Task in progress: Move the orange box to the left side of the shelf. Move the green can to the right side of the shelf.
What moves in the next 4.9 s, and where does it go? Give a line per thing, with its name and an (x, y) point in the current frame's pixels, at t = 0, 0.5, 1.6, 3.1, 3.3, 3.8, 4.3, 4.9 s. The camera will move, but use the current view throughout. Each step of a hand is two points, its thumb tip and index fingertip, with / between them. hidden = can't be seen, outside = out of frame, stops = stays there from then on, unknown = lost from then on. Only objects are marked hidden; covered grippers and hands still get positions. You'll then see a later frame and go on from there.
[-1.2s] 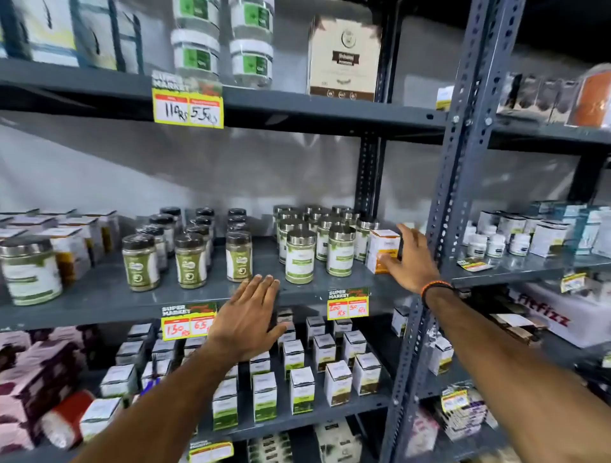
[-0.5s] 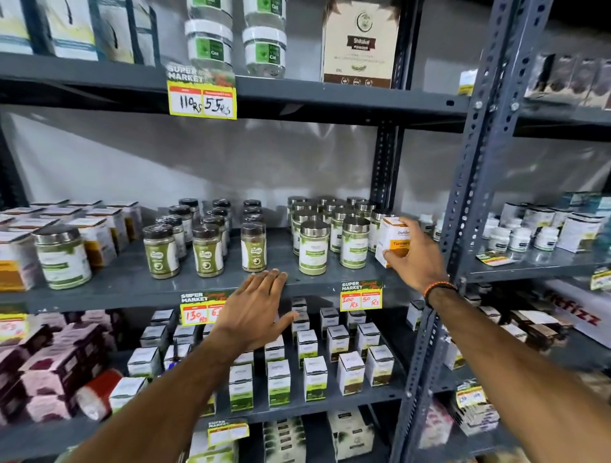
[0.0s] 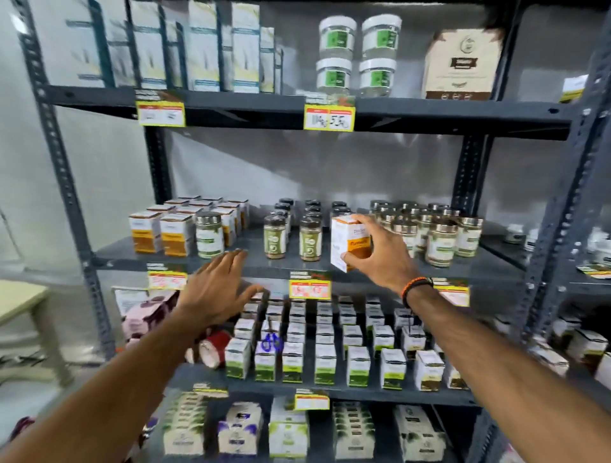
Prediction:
orange and white turmeric box: (349, 242) (236, 233) hidden (238, 239) stops
green can with silver lid: (209, 235) (209, 235) (202, 233) (490, 241) (507, 246) (489, 248) (484, 244) (485, 243)
left hand: (263, 283)/(244, 251) (122, 270)/(113, 251) (128, 273)/(124, 246) (385, 279)/(365, 250) (407, 285)/(387, 258) (397, 290)/(379, 264) stops
right hand: (344, 255)/(354, 216) (216, 241)/(236, 210) (183, 222)/(211, 203) (483, 231)/(496, 208) (498, 240)/(512, 217) (480, 247)/(507, 222) (470, 266)/(484, 253) (474, 267)/(484, 254)

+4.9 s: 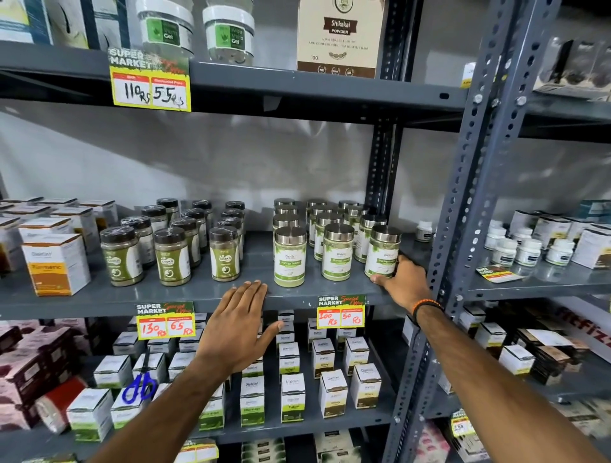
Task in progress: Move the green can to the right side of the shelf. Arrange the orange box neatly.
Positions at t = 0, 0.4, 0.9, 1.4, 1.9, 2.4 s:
orange and white turmeric box: (57, 264) (57, 264) (57, 264) (57, 264) (52, 263) (19, 261)
left hand: (281, 321)/(261, 285) (281, 319)/(263, 283) (169, 364)/(161, 334) outside outside outside
right hand: (373, 280)/(385, 263) (374, 278)/(387, 266) (303, 291)/(316, 267) (18, 269)/(43, 234) (28, 270)/(64, 234) outside/(25, 231)

